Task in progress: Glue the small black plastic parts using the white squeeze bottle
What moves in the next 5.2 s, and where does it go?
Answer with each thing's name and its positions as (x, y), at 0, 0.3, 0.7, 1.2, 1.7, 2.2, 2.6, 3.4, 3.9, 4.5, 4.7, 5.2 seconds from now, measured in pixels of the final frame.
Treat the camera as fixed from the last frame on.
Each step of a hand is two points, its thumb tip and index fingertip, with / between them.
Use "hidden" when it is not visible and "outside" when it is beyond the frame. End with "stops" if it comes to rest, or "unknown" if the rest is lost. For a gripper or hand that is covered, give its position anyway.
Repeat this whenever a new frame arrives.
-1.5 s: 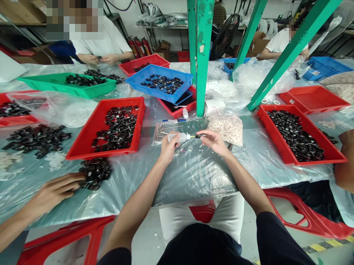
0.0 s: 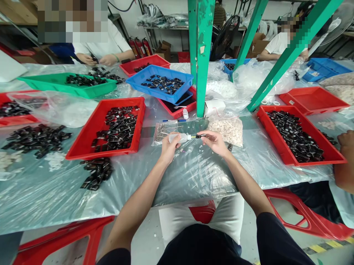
left hand: (181, 134)/(181, 138) (181, 134)/(181, 138) (179, 133)/(179, 136) (182, 134)/(179, 128) (184, 135)/(179, 131) (184, 137)/(180, 132) (186, 138)/(183, 134) (185, 138)/(186, 137) stops
right hand: (200, 138)/(197, 135) (200, 138)/(197, 135) (200, 137)/(197, 134) (201, 135)/(200, 130) (199, 137)/(196, 133) (198, 139)/(194, 135) (199, 136)/(196, 134) (205, 131)/(201, 129) (205, 131)/(200, 130) (203, 135)/(199, 134) stops

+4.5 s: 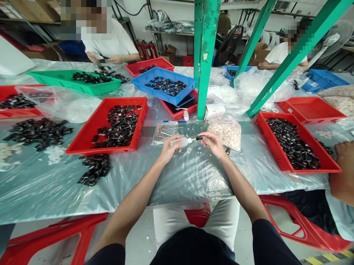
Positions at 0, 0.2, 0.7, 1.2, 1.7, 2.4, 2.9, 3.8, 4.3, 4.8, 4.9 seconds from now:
white squeeze bottle: (182, 143) (182, 142) (182, 142) (182, 142) (183, 140) (199, 162) stops
small black plastic part: (199, 138) (200, 138) (200, 138) (200, 138) (203, 132) (205, 130) (198, 134) (192, 140) (196, 136) (194, 138) (193, 139)
left hand: (183, 140)/(185, 141) (183, 140)/(185, 141) (184, 140)/(185, 141) (184, 140)/(186, 141) (183, 138)/(185, 139) (200, 167)/(200, 159) (194, 152)/(195, 144) (189, 145)/(191, 139) (199, 154)/(201, 154) (190, 141)/(189, 141) (189, 140)/(188, 140)
right hand: (202, 137)/(198, 136) (202, 137)/(198, 137) (202, 136)/(198, 137) (202, 136)/(198, 137) (206, 132)/(203, 130) (205, 132)/(207, 130) (200, 136)/(199, 134) (195, 141)/(194, 141) (198, 137)/(197, 136) (197, 139)/(195, 138) (195, 141)/(194, 141)

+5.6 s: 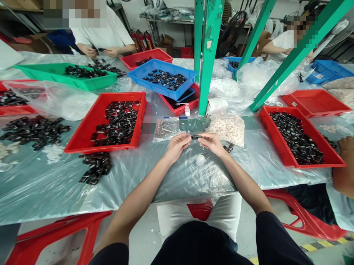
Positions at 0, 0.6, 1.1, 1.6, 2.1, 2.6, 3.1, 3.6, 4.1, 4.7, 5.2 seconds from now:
small black plastic part: (195, 138) (195, 138) (168, 135) (77, 175) hidden hidden hidden hidden hidden hidden hidden
small black plastic part: (226, 148) (226, 148) (226, 148) (226, 148) (226, 148) (226, 148) (227, 147) (225, 146) (225, 147) (223, 146) (211, 133)
left hand: (193, 138)/(192, 137) (193, 138)/(192, 138) (174, 131)/(174, 131) (75, 171)/(80, 171) (71, 177)/(77, 173) (72, 182)/(79, 180) (72, 185)/(77, 180) (76, 186)/(75, 183) (83, 182)/(84, 178) (85, 180)/(88, 176) (78, 179)/(82, 174)
right hand: (197, 139)/(194, 138) (197, 141)/(193, 140) (203, 134)/(201, 139) (203, 134)/(203, 140) (217, 132)/(213, 135) (233, 149)/(232, 147) (225, 151)/(228, 146) (222, 146)/(229, 144) (222, 148)/(227, 146) (219, 146)/(224, 144) (211, 136)/(211, 136)

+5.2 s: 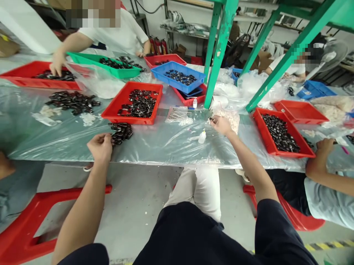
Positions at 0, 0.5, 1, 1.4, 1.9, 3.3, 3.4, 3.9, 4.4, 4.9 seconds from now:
white squeeze bottle: (202, 137) (202, 137) (202, 137) (202, 137) (202, 128) (189, 113) (188, 108) stops
small black plastic part: (212, 119) (208, 114) (206, 116) (209, 115) (208, 115) (210, 128) (211, 126) (217, 125) (226, 132) (215, 126)
left hand: (109, 136)/(111, 134) (105, 135)/(106, 135) (105, 134)/(106, 135) (153, 133)/(153, 131) (204, 131)/(202, 127) (194, 113)/(190, 109) (193, 111)/(189, 107) (189, 111)/(190, 105) (188, 110)/(188, 108) (190, 113)/(188, 107)
right hand: (211, 121)/(212, 122) (207, 114)/(207, 117) (206, 117)/(206, 120) (209, 116)/(208, 118) (208, 116)/(208, 119) (206, 126)/(209, 130) (206, 126)/(210, 130) (211, 124)/(213, 126) (219, 131)/(220, 135) (209, 126)/(212, 129)

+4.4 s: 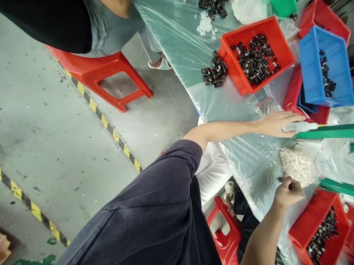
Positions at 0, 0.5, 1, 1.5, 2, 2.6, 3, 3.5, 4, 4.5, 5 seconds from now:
white squeeze bottle: (299, 127) (294, 125) (289, 131) (289, 138) (287, 136) stops
small black plastic part: (291, 186) (283, 165) (293, 161) (301, 157) (303, 158) (299, 157) (298, 157) (293, 157) stops
left hand: (297, 132)/(295, 127) (290, 133)/(297, 125) (294, 139)/(297, 130) (299, 146)/(295, 139) (303, 141)/(292, 138) (303, 139)/(295, 137) (302, 140)/(294, 139) (303, 144)/(295, 140) (305, 139)/(291, 139) (306, 140)/(287, 138) (305, 139)/(287, 138)
right hand: (287, 178)/(283, 182) (280, 160)/(275, 162) (305, 159)/(286, 153) (307, 161)/(297, 152) (308, 162)/(297, 155) (302, 160)/(293, 154) (300, 160)/(293, 154) (294, 159)/(288, 153) stops

